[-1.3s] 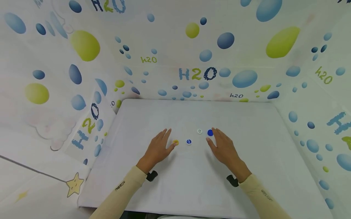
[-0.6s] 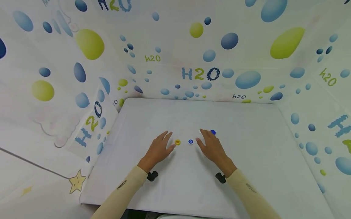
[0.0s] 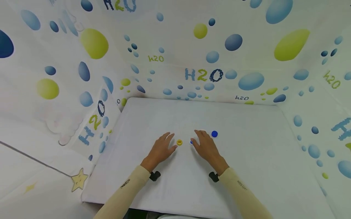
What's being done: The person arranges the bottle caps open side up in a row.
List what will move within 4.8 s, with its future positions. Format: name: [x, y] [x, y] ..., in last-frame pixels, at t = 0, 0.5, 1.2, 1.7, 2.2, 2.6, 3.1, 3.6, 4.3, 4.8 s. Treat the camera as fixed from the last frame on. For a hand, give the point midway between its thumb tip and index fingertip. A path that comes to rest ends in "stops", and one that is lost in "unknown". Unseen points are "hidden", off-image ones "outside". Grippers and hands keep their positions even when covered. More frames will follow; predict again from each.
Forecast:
right hand: [189, 135] [185, 137] [179, 141] [177, 141] stops

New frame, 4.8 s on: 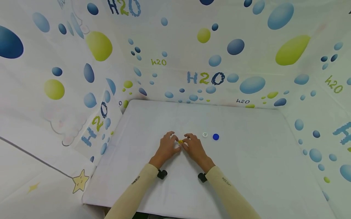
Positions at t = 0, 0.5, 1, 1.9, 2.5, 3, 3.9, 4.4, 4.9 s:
left hand: [175, 145] [175, 144] [175, 144] [175, 144] [175, 145] [175, 144] [184, 143] [187, 144] [188, 145]
right hand: [178, 143] [177, 143] [176, 142] [178, 143] [178, 144] [178, 144] [188, 140] [191, 143] [191, 145]

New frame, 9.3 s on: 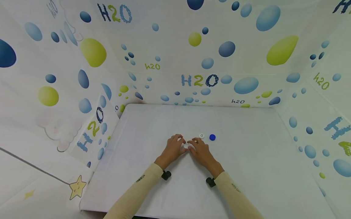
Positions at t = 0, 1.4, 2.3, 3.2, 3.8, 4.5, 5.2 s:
left hand: [182, 147] [182, 148] [185, 147] [193, 136] [196, 134] stops
right hand: [184, 145] [183, 148] [187, 144] [200, 137] stops

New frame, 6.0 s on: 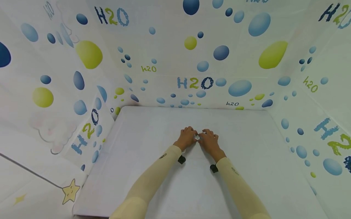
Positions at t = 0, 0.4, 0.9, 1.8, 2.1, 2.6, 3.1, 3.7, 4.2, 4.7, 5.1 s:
white bottle cap with green print: [197, 137] [197, 137] [197, 137] [196, 137] [196, 137] [196, 139] [196, 143] [195, 146] stops
left hand: [193, 138] [193, 138] [193, 138] [192, 138] [193, 138] [193, 141] [192, 144] [192, 147] stops
right hand: [194, 138] [194, 138] [193, 138] [194, 138] [194, 138] [194, 141] [195, 143] [193, 144] [193, 148] stops

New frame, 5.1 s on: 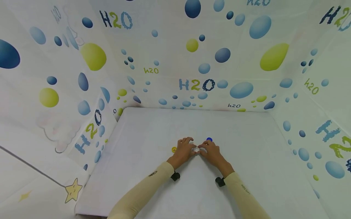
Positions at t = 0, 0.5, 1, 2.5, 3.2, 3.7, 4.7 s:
left hand: [193, 150] [193, 150] [192, 151] [201, 138] [203, 139] stops
right hand: [194, 150] [194, 151] [194, 151] [206, 141] stops

